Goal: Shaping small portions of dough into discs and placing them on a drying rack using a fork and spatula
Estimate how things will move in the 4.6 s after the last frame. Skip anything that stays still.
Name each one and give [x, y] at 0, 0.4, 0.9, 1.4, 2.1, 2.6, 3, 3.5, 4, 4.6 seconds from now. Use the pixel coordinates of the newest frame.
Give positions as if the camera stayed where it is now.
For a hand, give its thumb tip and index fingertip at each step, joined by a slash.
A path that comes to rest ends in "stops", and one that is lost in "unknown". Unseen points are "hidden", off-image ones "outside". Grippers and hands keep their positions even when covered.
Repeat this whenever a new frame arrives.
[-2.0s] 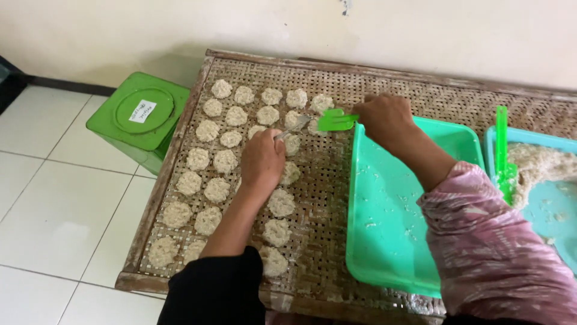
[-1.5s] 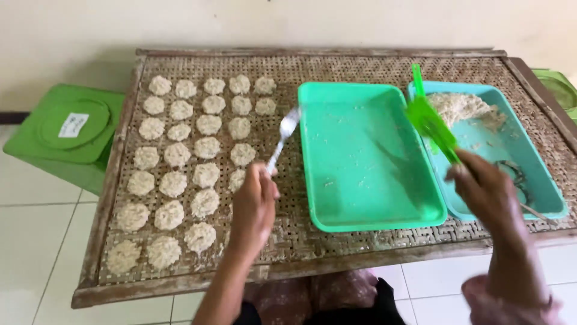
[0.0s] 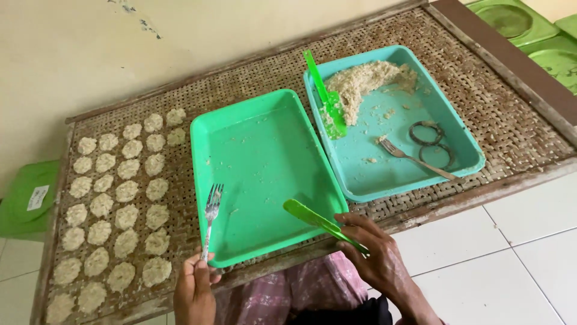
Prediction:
silver metal fork: [209, 227] [232, 225] [249, 188] [229, 230] [221, 254] [238, 229] [216, 194] [205, 204] [196, 206] [201, 206]
green plastic spatula: [326, 226] [353, 210] [390, 200] [500, 178] [419, 132] [437, 119] [289, 112] [225, 150] [230, 145] [243, 147]
green plastic tray: [265, 176] [281, 171] [315, 155] [294, 185] [284, 204] [270, 179] [257, 155] [247, 156] [245, 157] [240, 156]
metal ring mold: [436, 156] [436, 156] [436, 156] [436, 156] hidden hidden [314, 143] [246, 168] [243, 156] [245, 191]
metal ring mold: [426, 133] [426, 133] [426, 133] [426, 133] [426, 133] [365, 121] [301, 109] [268, 130] [238, 149] [247, 150]
left hand: [203, 264]/[212, 258] [221, 263]/[226, 254] [230, 218]/[242, 216] [221, 256]/[226, 244] [229, 272]/[233, 270] [217, 259]/[224, 254] [199, 223]/[211, 220] [190, 234]/[200, 228] [182, 237]/[196, 229] [188, 237]/[200, 230]
right hand: [337, 247]/[334, 235] [361, 239]/[361, 223] [384, 231]/[387, 220] [458, 198]/[459, 198] [432, 150]/[433, 143] [450, 141]/[451, 136] [306, 124]/[307, 118] [243, 158]/[244, 151] [244, 155]/[240, 146] [261, 157]/[256, 148]

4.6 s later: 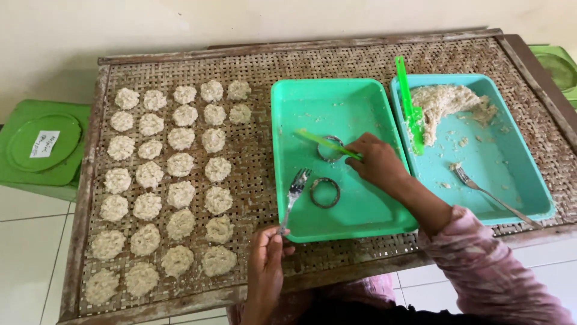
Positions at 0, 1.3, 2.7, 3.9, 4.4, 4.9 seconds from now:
silver metal fork: [290, 204] [293, 204] [277, 190] [278, 201] [280, 206] [281, 211]
green plastic spatula: [332, 145] [315, 170] [382, 183] [373, 167] [364, 178] [337, 179]
green plastic tray: [341, 159] [343, 156] [332, 140] stops
metal ring mold: [325, 192] [313, 183] [296, 189] stops
metal ring mold: [331, 148] hidden [325, 190] stops
left hand: [278, 236]/[285, 229] [282, 238]/[291, 231] [263, 230]/[264, 220] [265, 223]/[263, 208] [266, 228]/[266, 213] [266, 237]/[266, 220]
right hand: [351, 162]/[346, 150] [325, 193]/[336, 183] [406, 204]/[402, 188] [394, 182]/[388, 165] [391, 194]/[378, 177] [363, 187]/[352, 174]

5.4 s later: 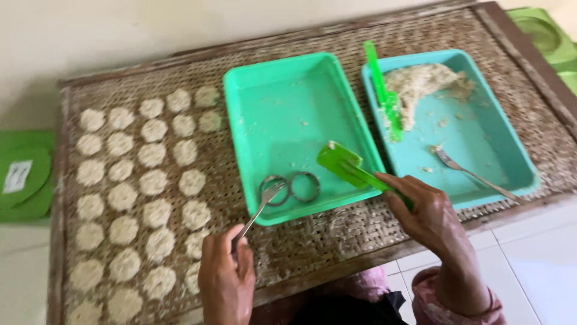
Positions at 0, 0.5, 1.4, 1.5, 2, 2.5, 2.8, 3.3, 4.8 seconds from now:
silver metal fork: [258, 212] [274, 208] [268, 209] [264, 208] [232, 201] [244, 211] [245, 214] [247, 214] [254, 205]
green plastic spatula: [361, 173] [451, 160] [439, 117] [446, 110] [322, 185] [300, 188] [301, 187] [300, 185] [442, 110]
small portion of dough: hidden hidden hidden [432, 82] [285, 174] [277, 186] stops
left hand: [243, 246]/[241, 228] [255, 241]/[255, 224] [254, 242]/[251, 225] [249, 241]/[245, 224] [221, 236]/[212, 218] [230, 238]/[224, 225] [233, 240]/[225, 226] [235, 244]/[227, 228] [234, 235]/[234, 223]
right hand: [389, 199]/[378, 174] [461, 175]/[464, 167] [445, 134]/[449, 124] [454, 131]/[456, 122] [353, 198]/[341, 181] [340, 200]/[321, 187] [337, 200]/[321, 186] [330, 197]/[317, 183] [450, 123]/[451, 120]

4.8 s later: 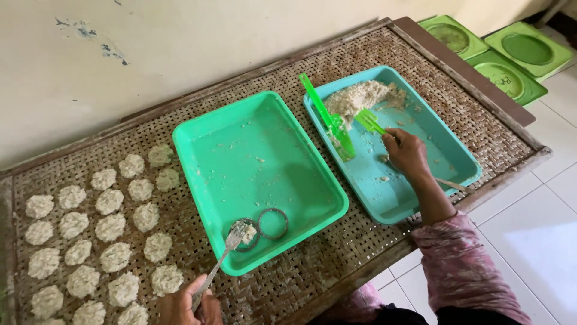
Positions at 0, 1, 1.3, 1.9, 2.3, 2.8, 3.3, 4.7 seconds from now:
silver metal fork: [221, 260] [223, 261] [225, 264] [228, 264] [224, 265] [221, 266] [216, 265] [238, 267]
green plastic spatula: [377, 127] [359, 122] [371, 115] [402, 124] [403, 121] [396, 128] [378, 138] [283, 239]
small portion of dough: hidden hidden hidden hidden [386, 85] [380, 96] [365, 109] [268, 236]
left hand: [205, 298]/[202, 285] [206, 302]/[203, 289] [211, 301]/[205, 287] [216, 300]/[211, 285] [215, 297]/[209, 279] [215, 297]/[208, 276] [208, 294]/[199, 278] [224, 297]/[221, 281]
right hand: [386, 138]/[387, 134] [370, 132]/[362, 131] [381, 130]/[375, 125] [414, 146]/[410, 133] [416, 139]/[408, 133] [413, 144]/[404, 139] [393, 154]/[385, 143] [315, 235]/[307, 233]

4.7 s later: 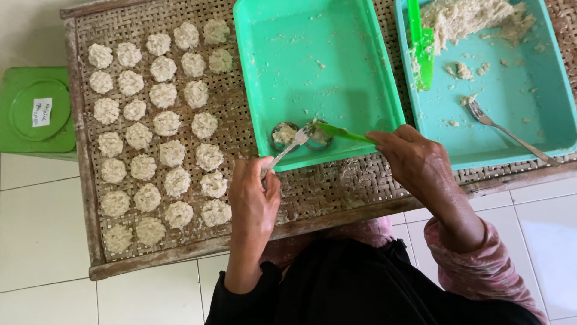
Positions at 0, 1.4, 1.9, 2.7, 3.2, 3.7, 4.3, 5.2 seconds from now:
silver metal fork: [287, 151] [299, 149] [295, 149] [283, 157] [291, 157] [284, 153] [286, 154] [270, 154]
green plastic spatula: [350, 135] [545, 92] [549, 110] [521, 114] stops
silver metal fork: [509, 134] [509, 134] [535, 126] [362, 133] [343, 140] [354, 131] [349, 130] [341, 129]
left hand: [268, 174]/[267, 159] [281, 175]/[279, 158] [273, 178]/[273, 160] [271, 178]/[266, 166] [279, 179]/[277, 165] [266, 173]/[266, 159] [267, 175]/[267, 160] [255, 176]/[253, 160]
right hand: [379, 144]/[370, 139] [576, 126]/[570, 112] [527, 143]/[530, 137] [403, 141]/[406, 137] [366, 158]/[366, 143] [377, 140]/[377, 139] [366, 131]/[366, 135] [352, 142]/[354, 141]

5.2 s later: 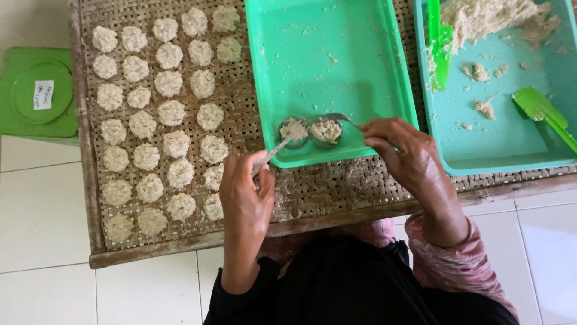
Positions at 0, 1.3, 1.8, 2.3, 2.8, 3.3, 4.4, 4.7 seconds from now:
silver metal fork: [278, 148] [278, 150] [284, 150] [301, 149] [304, 146] [298, 152] [303, 155] [288, 155]
silver metal fork: [359, 127] [348, 129] [364, 124] [382, 131] [370, 132] [363, 133] [380, 134] [372, 131]
left hand: [262, 170]/[261, 154] [261, 173]/[260, 156] [264, 172]/[264, 158] [281, 167]/[285, 154] [285, 163]/[288, 150] [279, 171]/[280, 158] [281, 175]/[285, 161] [269, 176]/[270, 161]
right hand: [364, 139]/[367, 138] [354, 139]/[355, 142] [366, 133]/[370, 137] [395, 129]/[392, 137] [379, 134]/[380, 140] [370, 137]/[370, 140] [400, 133]/[389, 136] [384, 133]/[380, 135]

